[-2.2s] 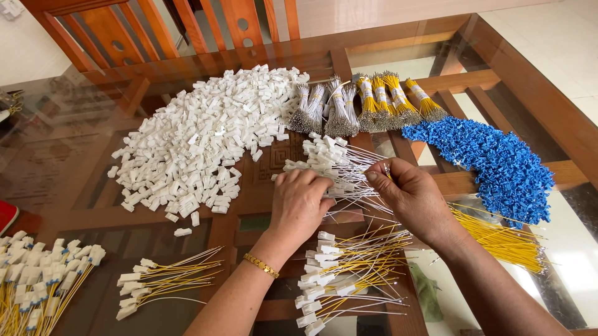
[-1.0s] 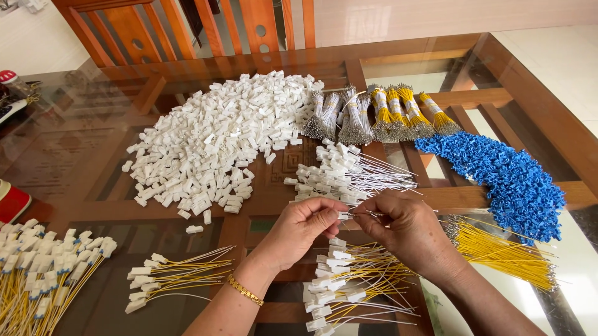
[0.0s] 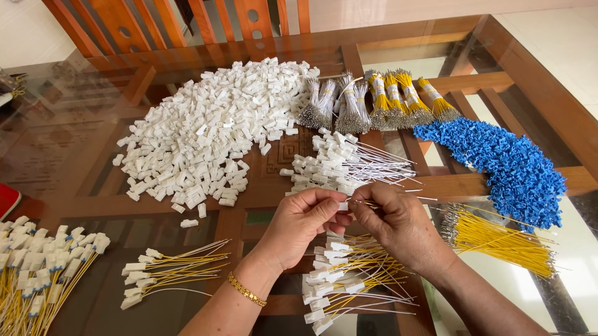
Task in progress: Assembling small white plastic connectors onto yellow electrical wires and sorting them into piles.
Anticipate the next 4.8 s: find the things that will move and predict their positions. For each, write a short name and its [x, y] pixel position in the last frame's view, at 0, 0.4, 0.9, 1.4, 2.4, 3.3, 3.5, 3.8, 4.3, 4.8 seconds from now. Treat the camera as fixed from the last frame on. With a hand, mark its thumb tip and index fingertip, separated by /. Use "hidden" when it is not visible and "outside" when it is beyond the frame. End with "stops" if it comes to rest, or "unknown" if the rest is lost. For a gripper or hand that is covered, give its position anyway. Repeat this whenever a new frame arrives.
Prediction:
few yellow wires: [366, 203] [408, 166] [381, 185] [365, 197] [366, 204] [362, 203] [359, 203] [396, 168] [366, 195] [359, 204]
white connector with wire: [343, 206] [337, 237] [336, 234] hidden hidden hidden hidden hidden hidden hidden
white connector with wire: hidden hidden [330, 207] [329, 211] [336, 207] [339, 208] [337, 211] [337, 235] [337, 236] hidden
white connector with wire: hidden hidden hidden hidden hidden hidden hidden hidden [323, 205] [337, 206]
left hand: [336, 202]/[344, 197] [328, 247]/[333, 238] [329, 214]/[329, 207] [331, 209]/[332, 201] [337, 211]/[339, 196] [343, 212]/[344, 200] [341, 214]/[343, 202] [332, 231]/[335, 226] [326, 213]/[331, 201] [330, 198]/[338, 205]
right hand: [354, 211]/[352, 209] [402, 161]/[388, 166] [365, 194]/[361, 195] [357, 207]/[357, 208] [360, 209]/[364, 208] [353, 211]/[356, 208] [354, 213]/[355, 213] [387, 173]/[377, 178] [359, 201]/[355, 202] [358, 211]/[358, 210]

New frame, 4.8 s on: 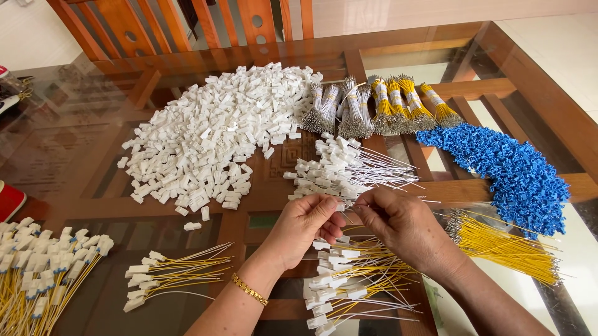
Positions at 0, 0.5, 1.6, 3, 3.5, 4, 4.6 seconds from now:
bunch of white connectors with yellow and white wires: [351, 281] [351, 281] [351, 281] [351, 275] [345, 295] outside [162, 305]
left hand: [333, 199]/[342, 206] [340, 203]/[345, 214] [338, 205]/[346, 216] [348, 236]/[355, 229] [243, 270]/[246, 238] [164, 260]/[170, 240] [181, 232]/[189, 216]
right hand: [362, 212]/[362, 211] [363, 216]/[364, 218] [359, 212]/[367, 216] [352, 298]/[355, 217] [362, 303]/[349, 270] outside/[184, 333] [243, 285]/[232, 260]

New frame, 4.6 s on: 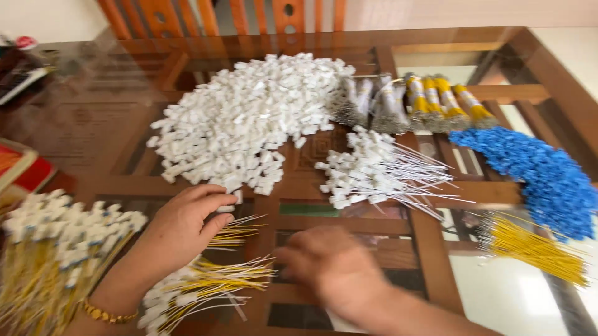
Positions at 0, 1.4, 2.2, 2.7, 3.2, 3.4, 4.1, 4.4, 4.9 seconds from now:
handful of yellow wires with metal tips: hidden [509, 235] outside [468, 216] [473, 194] [465, 191] [473, 170] [463, 178] [436, 206]
white connector with wire: hidden hidden hidden hidden hidden hidden hidden [390, 178] [396, 214]
left hand: [228, 219]/[234, 203] [495, 245]/[487, 253] [508, 243]/[509, 241] [490, 177]/[489, 161] [347, 196]/[349, 186] [358, 185]/[358, 183] [391, 186]/[391, 183] [383, 183]/[391, 183] [393, 220]/[397, 213]
right hand: [291, 274]/[282, 249] [504, 244]/[516, 239] outside/[593, 173] [476, 233]/[470, 234] [453, 184]/[453, 200] [447, 185]/[447, 199] [451, 168]/[456, 184] [440, 181]/[448, 193] [420, 222]/[415, 218]

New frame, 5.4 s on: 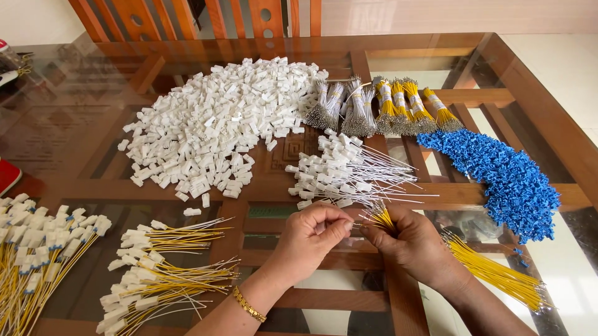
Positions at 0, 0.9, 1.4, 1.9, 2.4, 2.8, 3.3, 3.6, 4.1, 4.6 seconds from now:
handful of yellow wires with metal tips: [385, 221] [383, 222] [379, 229] [436, 184] [414, 200] [410, 203] [385, 217] [392, 215] [392, 219] [384, 219]
white connector with wire: [350, 225] [368, 220] [366, 225] [335, 254] stops
white connector with wire: hidden hidden hidden hidden hidden [337, 166] [351, 222] [353, 220] stops
left hand: [348, 228]/[351, 225] [348, 233]/[349, 222] [349, 233]/[345, 224] [331, 240]/[336, 224] [318, 163]/[317, 156] [333, 170]/[337, 162] [348, 223]/[352, 224] [347, 221]/[353, 213] [348, 223]/[354, 217] [348, 221]/[352, 217]
right hand: [367, 235]/[365, 230] [366, 235]/[365, 236] [367, 238]/[368, 232] [427, 181]/[409, 180] [393, 203]/[391, 206] [385, 209]/[384, 208] [365, 232]/[362, 222] [372, 227]/[368, 223] [372, 231]/[377, 234] [371, 229]/[375, 230]

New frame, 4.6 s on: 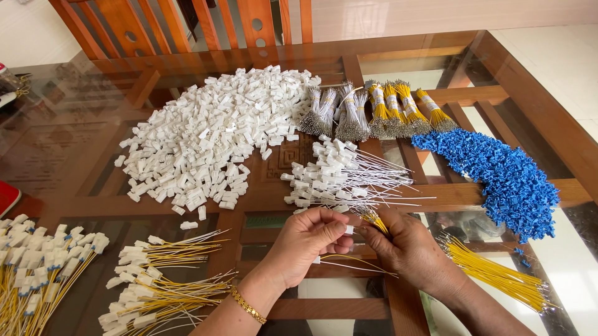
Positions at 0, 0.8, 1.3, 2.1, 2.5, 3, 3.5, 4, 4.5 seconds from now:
handful of yellow wires with metal tips: [378, 223] [446, 181] [405, 202] [384, 223] [385, 222] [380, 224] [374, 228] [434, 190] [431, 189]
white connector with wire: [349, 230] [318, 255] stops
white connector with wire: hidden hidden [297, 175] [344, 227] [341, 225] [347, 230] [347, 231] [322, 246] hidden
left hand: [342, 227]/[346, 223] [321, 257]/[325, 252] [297, 178]/[299, 173] [343, 232]/[349, 230] [336, 231]/[344, 218] [342, 236]/[348, 227] [342, 237]/[347, 227] [322, 251]/[326, 251] [363, 199]/[365, 192]
right hand: [365, 234]/[371, 235] [434, 175]/[414, 183] [385, 211]/[381, 211] [361, 236]/[355, 224] [369, 231]/[365, 229] [363, 233]/[360, 230] [360, 235]/[368, 240] [413, 190]/[400, 187] [407, 187]/[404, 194]

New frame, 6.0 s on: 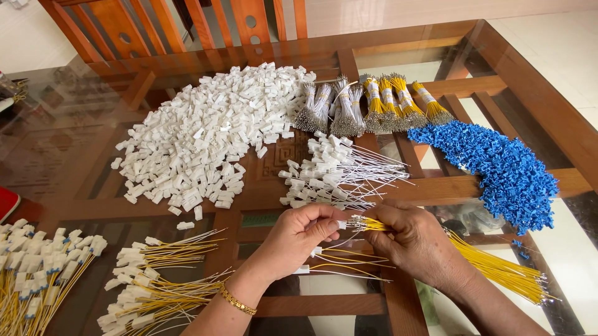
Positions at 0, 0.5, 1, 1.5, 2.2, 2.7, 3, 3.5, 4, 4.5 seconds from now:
handful of yellow wires with metal tips: [377, 225] [379, 219] [372, 219] [365, 221] [365, 225] [419, 181] [392, 198] [381, 207] [374, 211] [385, 209]
white connector with wire: [341, 225] [343, 224] [344, 226] [339, 224] [346, 231] [325, 234] [325, 234] hidden hidden hidden
left hand: [336, 227]/[344, 223] [337, 225]/[345, 218] [338, 229]/[343, 223] [336, 225]/[341, 221] [338, 233]/[343, 228] [324, 197]/[332, 195] [329, 184]/[337, 182] [347, 217]/[351, 210] [349, 224]/[351, 220] [339, 215]/[350, 209]
right hand: [374, 239]/[367, 227] [367, 232]/[372, 236] [360, 230]/[370, 238] [354, 234]/[351, 231] [355, 236]/[355, 238] [411, 179]/[395, 187] [378, 211]/[371, 210] [367, 221]/[363, 223] [360, 226]/[358, 222] [366, 221]/[362, 218]

